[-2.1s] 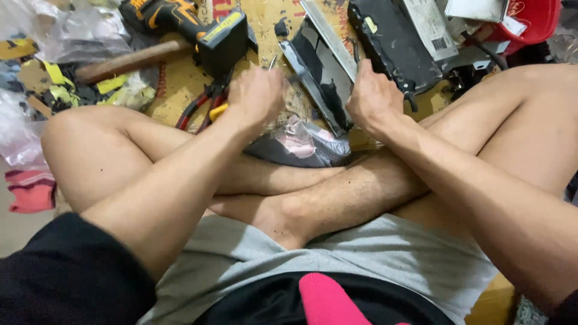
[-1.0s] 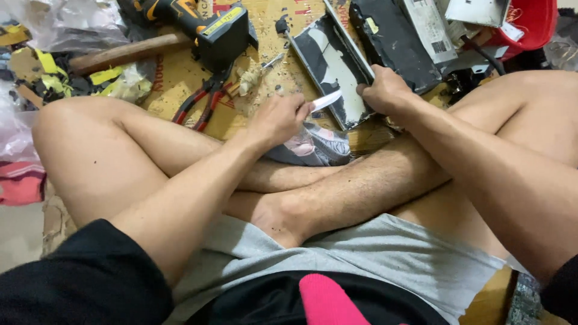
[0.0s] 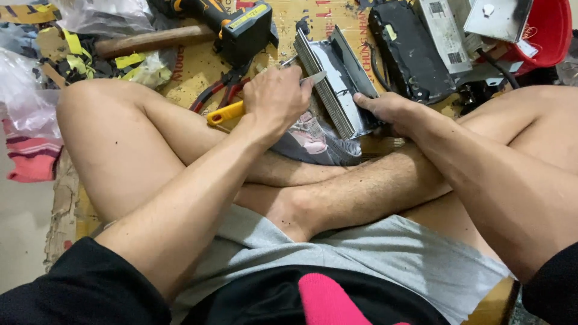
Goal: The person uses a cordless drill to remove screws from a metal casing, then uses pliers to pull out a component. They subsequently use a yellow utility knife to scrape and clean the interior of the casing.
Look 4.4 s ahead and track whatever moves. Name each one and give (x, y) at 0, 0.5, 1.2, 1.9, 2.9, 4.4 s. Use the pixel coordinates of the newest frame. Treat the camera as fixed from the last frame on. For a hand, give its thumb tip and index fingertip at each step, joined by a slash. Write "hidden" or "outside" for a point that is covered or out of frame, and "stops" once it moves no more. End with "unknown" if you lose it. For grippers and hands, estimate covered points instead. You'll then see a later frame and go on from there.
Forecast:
yellow-handled knife: (266, 98) (255, 97) (260, 122) (263, 122) (275, 77) (261, 101)
ribbed metal channel casing: (338, 83) (334, 84) (333, 86) (335, 81) (344, 73) (340, 88)
left hand: (310, 73)/(293, 95) (285, 87)/(288, 97) (307, 114)/(293, 116) (314, 104)/(303, 116) (314, 49)/(303, 73) (321, 89)/(309, 99)
right hand: (352, 93)/(364, 112) (351, 95)/(372, 103) (351, 96)/(371, 105) (355, 91)/(371, 101) (368, 115)/(382, 121) (359, 100)/(374, 118)

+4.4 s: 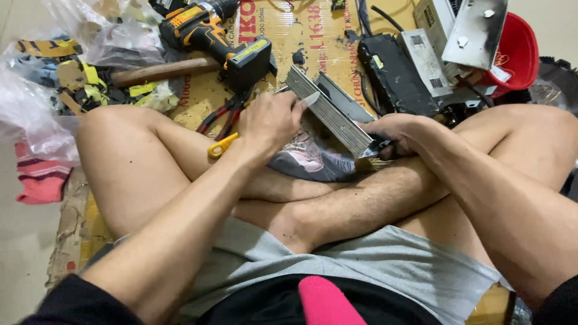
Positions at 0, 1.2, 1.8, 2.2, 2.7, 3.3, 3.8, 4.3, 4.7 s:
yellow-handled knife: (264, 125) (267, 115) (261, 103) (284, 117) (269, 143) (259, 142) (264, 149) (259, 141) (260, 141)
ribbed metal channel casing: (334, 112) (334, 116) (337, 110) (335, 113) (329, 123) stops
left hand: (317, 113)/(307, 122) (325, 105)/(312, 113) (309, 98)/(299, 106) (325, 106)/(317, 117) (311, 135)/(304, 143) (307, 129)/(296, 138) (312, 137)/(302, 143) (306, 128)/(295, 135) (309, 131)/(299, 138)

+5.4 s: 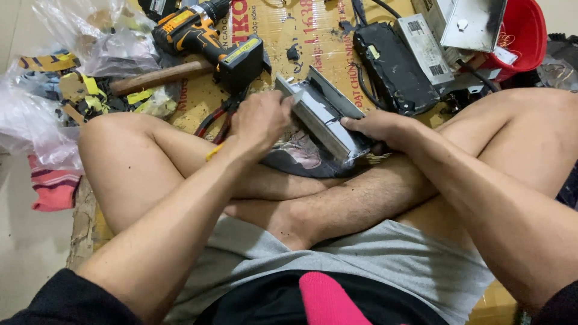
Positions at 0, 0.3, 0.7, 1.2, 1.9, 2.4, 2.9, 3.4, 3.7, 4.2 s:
yellow-handled knife: (256, 125) (271, 132) (268, 123) (263, 143) (239, 122) (255, 136) (251, 125) (250, 127) (257, 131) (259, 120)
ribbed metal channel casing: (324, 115) (327, 108) (327, 97) (325, 117) (318, 109) stops
left hand: (296, 103)/(287, 113) (309, 110)/(301, 123) (303, 98)/(300, 118) (306, 123)/(298, 132) (261, 106)/(259, 115) (273, 120)/(275, 127) (275, 110)/(273, 117) (278, 115)/(275, 125) (278, 117)/(277, 124) (283, 117)/(279, 122)
right hand: (343, 119)/(359, 132) (341, 118)/(357, 129) (354, 128)/(358, 131) (343, 119)/(365, 123) (353, 119)/(365, 109) (355, 122)/(361, 109) (360, 119)/(360, 103) (362, 119)/(360, 113) (360, 124)/(359, 114) (360, 125)/(358, 115)

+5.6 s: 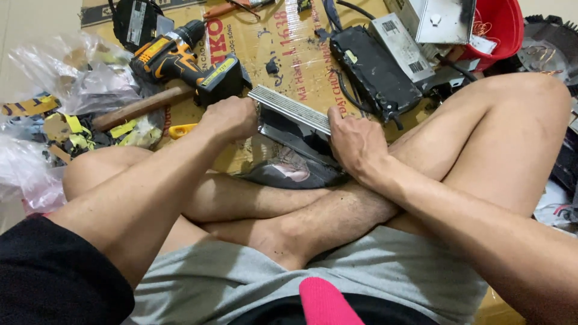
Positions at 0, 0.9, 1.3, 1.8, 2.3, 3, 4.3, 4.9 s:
yellow-handled knife: (217, 126) (263, 155) (302, 186) (242, 153) (261, 142) (263, 153) (267, 144) (262, 143)
ribbed metal channel casing: (294, 125) (295, 121) (295, 125) (295, 101) stops
left hand: (251, 118)/(246, 124) (287, 143)/(283, 149) (325, 166)/(319, 174) (272, 138)/(270, 138) (284, 124)/(284, 129) (298, 143)/(294, 148) (294, 134)/(292, 141) (291, 132)/(290, 141)
right hand: (340, 134)/(338, 127) (341, 134)/(337, 126) (341, 134)/(335, 123) (333, 120)/(333, 99) (330, 143)/(323, 100) (330, 139)/(324, 99) stops

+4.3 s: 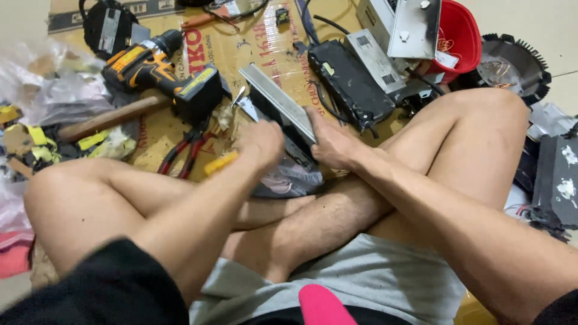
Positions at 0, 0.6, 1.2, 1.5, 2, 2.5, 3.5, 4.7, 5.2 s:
yellow-handled knife: (247, 152) (243, 151) (258, 170) (249, 160) (248, 164) (256, 169) (258, 164) (246, 175) (245, 179)
left hand: (275, 142)/(272, 149) (271, 140)/(271, 149) (284, 148)/(281, 157) (273, 147)/(269, 155) (282, 152)/(278, 162) (284, 154)/(282, 162) (289, 150)/(287, 159) (276, 163)/(274, 171) (288, 176)/(276, 174)
right hand: (312, 145)/(303, 111) (311, 146)/(303, 109) (308, 146)/(302, 108) (309, 146)/(300, 110) (307, 147)/(300, 111) (292, 122)/(298, 112) stops

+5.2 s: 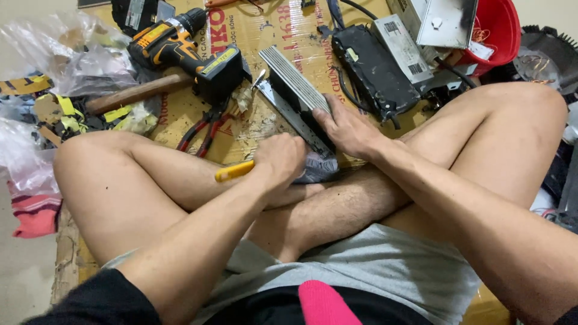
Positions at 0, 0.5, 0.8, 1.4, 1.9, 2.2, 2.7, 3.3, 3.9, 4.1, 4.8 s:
yellow-handled knife: (262, 164) (261, 153) (267, 151) (268, 150) (273, 159) (269, 160) (264, 168) (267, 167) (245, 176) (240, 171) (245, 165)
ribbed metal channel casing: (296, 99) (296, 99) (295, 100) (296, 96) (293, 98) (292, 100) (295, 100) (297, 98) (304, 96) (309, 99) (322, 96)
left hand: (305, 164)/(293, 162) (301, 148)/(291, 154) (296, 136)/(290, 140) (296, 146)/(291, 154) (304, 150)/(297, 153) (303, 151)/(294, 160) (315, 180)/(293, 164) (313, 182)/(292, 165) (268, 158)/(268, 156) (256, 145)/(261, 143) (258, 144)/(265, 139)
right hand: (313, 111)/(319, 100) (312, 111)/(318, 101) (309, 114)/(316, 101) (306, 113)/(313, 100) (306, 112)/(312, 100) (307, 114)/(313, 102) (308, 111)/(315, 102) (307, 111)/(314, 104) (336, 115)/(330, 88) (344, 105)/(340, 84) (299, 127)/(301, 134)

